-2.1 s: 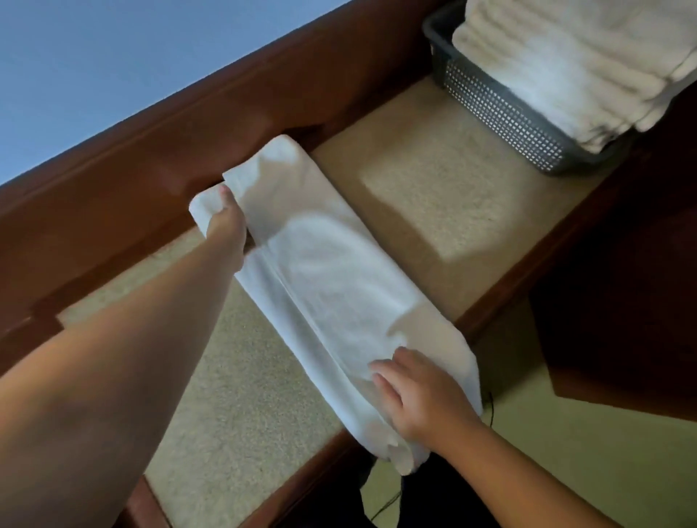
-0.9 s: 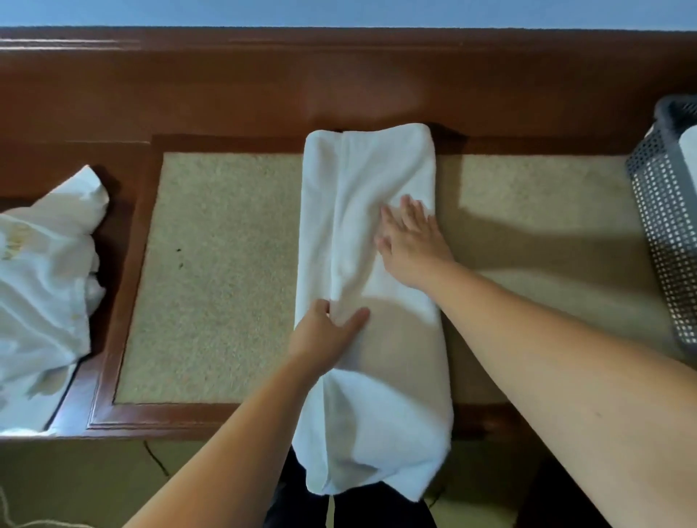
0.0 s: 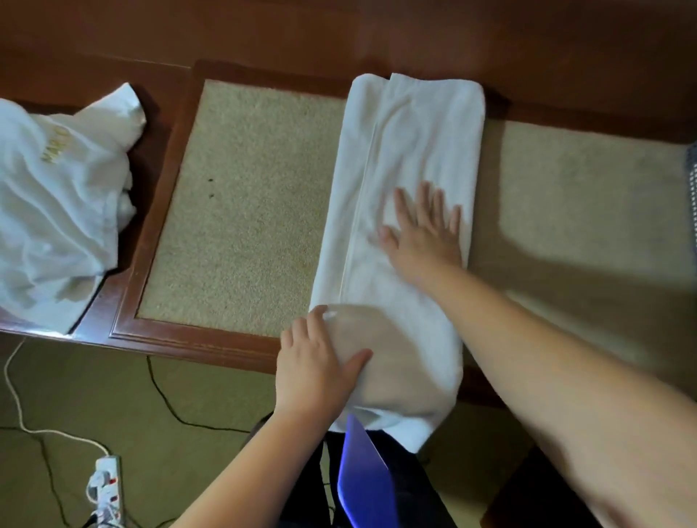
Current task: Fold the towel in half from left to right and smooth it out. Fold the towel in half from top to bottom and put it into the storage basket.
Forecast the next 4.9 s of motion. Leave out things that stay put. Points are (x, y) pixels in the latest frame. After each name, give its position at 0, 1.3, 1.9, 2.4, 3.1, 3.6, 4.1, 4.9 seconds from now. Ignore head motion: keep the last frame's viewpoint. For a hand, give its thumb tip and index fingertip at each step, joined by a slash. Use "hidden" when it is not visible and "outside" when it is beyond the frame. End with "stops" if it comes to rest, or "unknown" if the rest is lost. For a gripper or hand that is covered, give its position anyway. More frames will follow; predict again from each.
white hotel towel with gold lettering: (397, 256) (420, 376) (455, 228) (417, 147) (408, 139) (412, 131) (414, 145) (479, 67)
left hand: (368, 351)/(322, 311) (315, 412)/(338, 425) (345, 258)/(336, 251) (380, 47)/(370, 88) (418, 145)/(409, 104) (412, 178)/(400, 140) (392, 238)/(388, 171) (335, 91)/(342, 50)
right hand: (385, 225)/(401, 191) (506, 428)/(494, 421) (528, 247)/(521, 230) (495, 70)/(496, 96) (415, 128)/(427, 94) (415, 166)/(423, 133) (420, 223)/(434, 179) (576, 166)/(591, 91)

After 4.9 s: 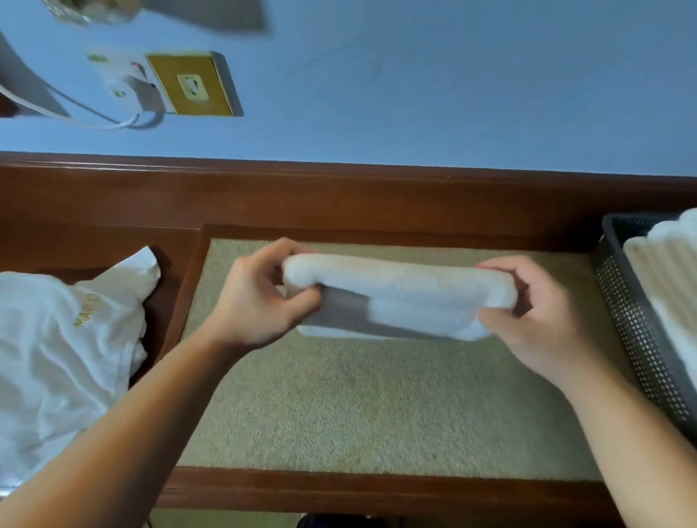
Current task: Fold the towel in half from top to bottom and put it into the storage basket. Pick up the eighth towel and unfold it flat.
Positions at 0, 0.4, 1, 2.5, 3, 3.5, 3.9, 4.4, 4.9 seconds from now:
white hotel towel with gold lettering: (397, 296) (383, 346) (377, 328) outside outside hidden hidden hidden hidden
white hotel towel with gold lettering: (60, 359) (60, 359) (60, 359) (60, 359) (60, 359) (60, 359) (60, 359) (60, 359) (74, 351)
left hand: (316, 290)/(320, 268) (327, 246)/(320, 254) (352, 321)/(331, 324) outside outside outside (309, 282)/(264, 245) outside (52, 449)/(47, 423)
right hand: (483, 318)/(474, 278) (440, 248)/(444, 251) (427, 321)/(432, 336) outside outside outside (359, 247)/(343, 146) outside (54, 398)/(24, 369)

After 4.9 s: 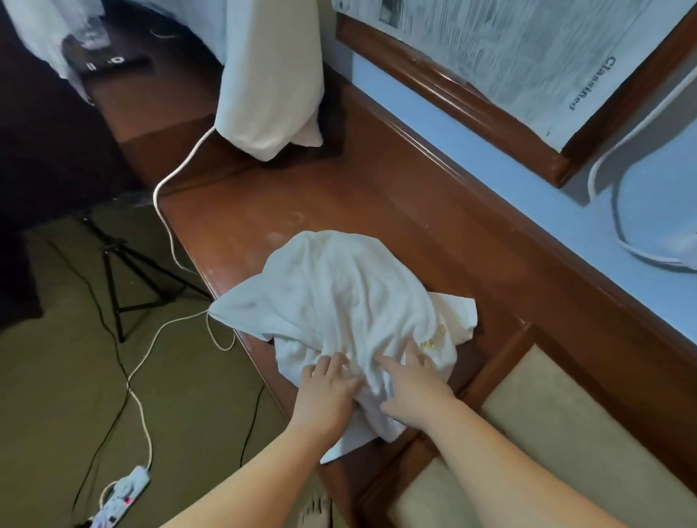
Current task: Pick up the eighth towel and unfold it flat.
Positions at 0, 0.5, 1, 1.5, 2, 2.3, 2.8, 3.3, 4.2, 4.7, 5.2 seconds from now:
white hotel towel with gold lettering: (348, 316) (372, 301) (637, 304) hidden hidden hidden hidden hidden hidden hidden hidden
left hand: (342, 423)/(353, 399) (442, 332)/(411, 286) unknown
right hand: (387, 400)/(375, 350) (511, 256)/(498, 242) unknown

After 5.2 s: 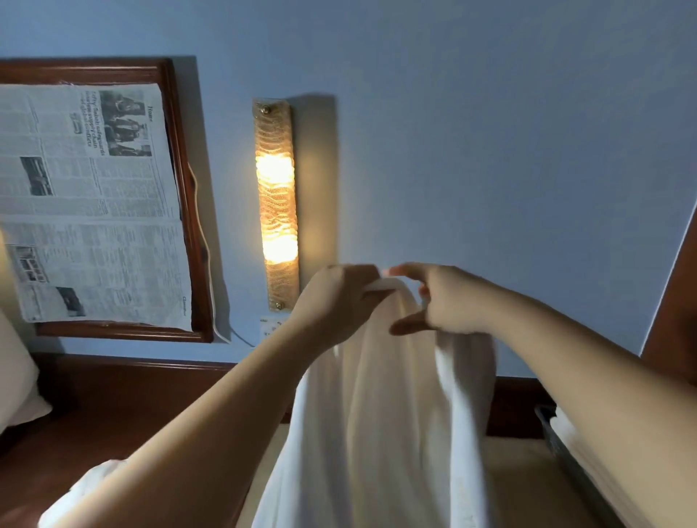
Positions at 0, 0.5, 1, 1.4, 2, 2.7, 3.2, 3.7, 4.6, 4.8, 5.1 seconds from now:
white hotel towel with gold lettering: (387, 419) (405, 401) (386, 383) (389, 388) (397, 379) (388, 404) (406, 393) (397, 421) (404, 411) stops
left hand: (385, 289)/(367, 298) (328, 325)/(325, 335) (377, 279)/(359, 285) (337, 272)/(339, 286) (328, 316)/(328, 322) (358, 291)/(370, 286) (345, 313)/(345, 311) (396, 301)/(393, 325) (390, 289)/(400, 299) (391, 296)/(396, 297) (398, 297)/(407, 299)
right hand: (389, 326)/(384, 279) (462, 272)/(468, 274) (426, 253)/(433, 265) (413, 297)/(421, 282) (432, 270)/(444, 276) (398, 292)/(404, 292) (440, 277)/(444, 290) (411, 319)/(396, 309) (402, 311)/(405, 308) (405, 312)/(408, 311) (398, 310)/(406, 314)

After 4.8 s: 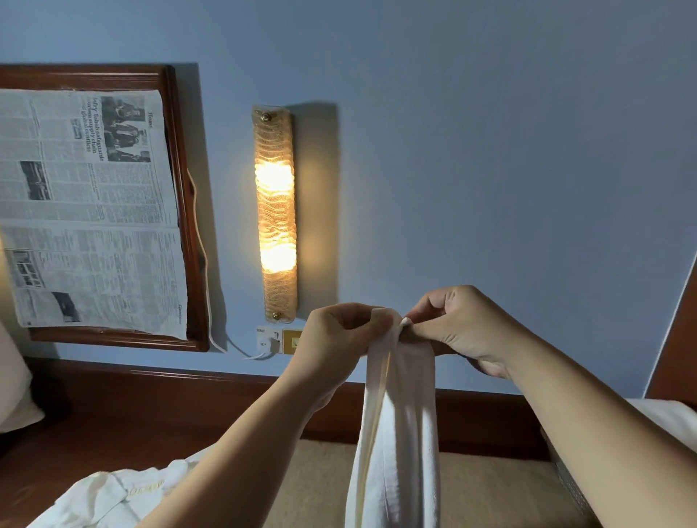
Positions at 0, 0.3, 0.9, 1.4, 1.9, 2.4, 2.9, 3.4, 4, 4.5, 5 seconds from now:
white hotel towel with gold lettering: (394, 435) (397, 437) (388, 459) (375, 466) (404, 459) (413, 381) (388, 392) (373, 453) (377, 468) (360, 475) (359, 489)
left hand: (387, 314)/(392, 314) (393, 315)/(403, 317) (379, 320)/(388, 316) (399, 309)/(415, 315) (399, 320)/(402, 319) (394, 196)/(388, 192) (364, 245)/(377, 257) (376, 286)/(364, 283) (322, 315)/(304, 305) (295, 331)/(283, 329) (274, 341)/(261, 339)
right hand: (401, 331)/(405, 330) (393, 329)/(403, 333) (386, 330)/(403, 331) (373, 375)/(390, 352) (415, 344)/(405, 344) (418, 275)/(441, 296) (404, 281)/(404, 296) (394, 362)/(419, 390) (419, 399)/(447, 386) (433, 406)/(432, 410) (447, 446)/(478, 458)

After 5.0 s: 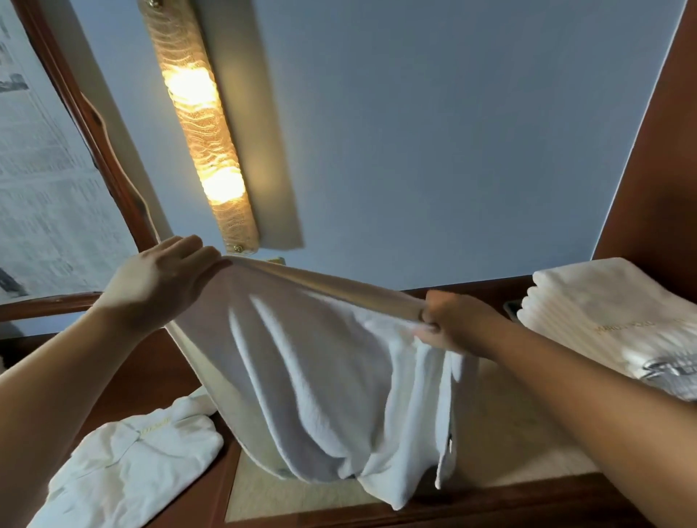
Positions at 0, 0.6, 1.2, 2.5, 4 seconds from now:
white hotel towel with gold lettering: (338, 376) (339, 381) (349, 395) (321, 383) (303, 436)
left hand: (224, 260)/(211, 262) (224, 288)/(233, 280) (351, 311)/(334, 304) (263, 291)/(252, 289) (207, 305)/(191, 308)
right hand: (416, 327)/(443, 330) (385, 289)/(415, 310) (349, 294)/(355, 301) (389, 319)/(416, 319) (450, 355)/(411, 338)

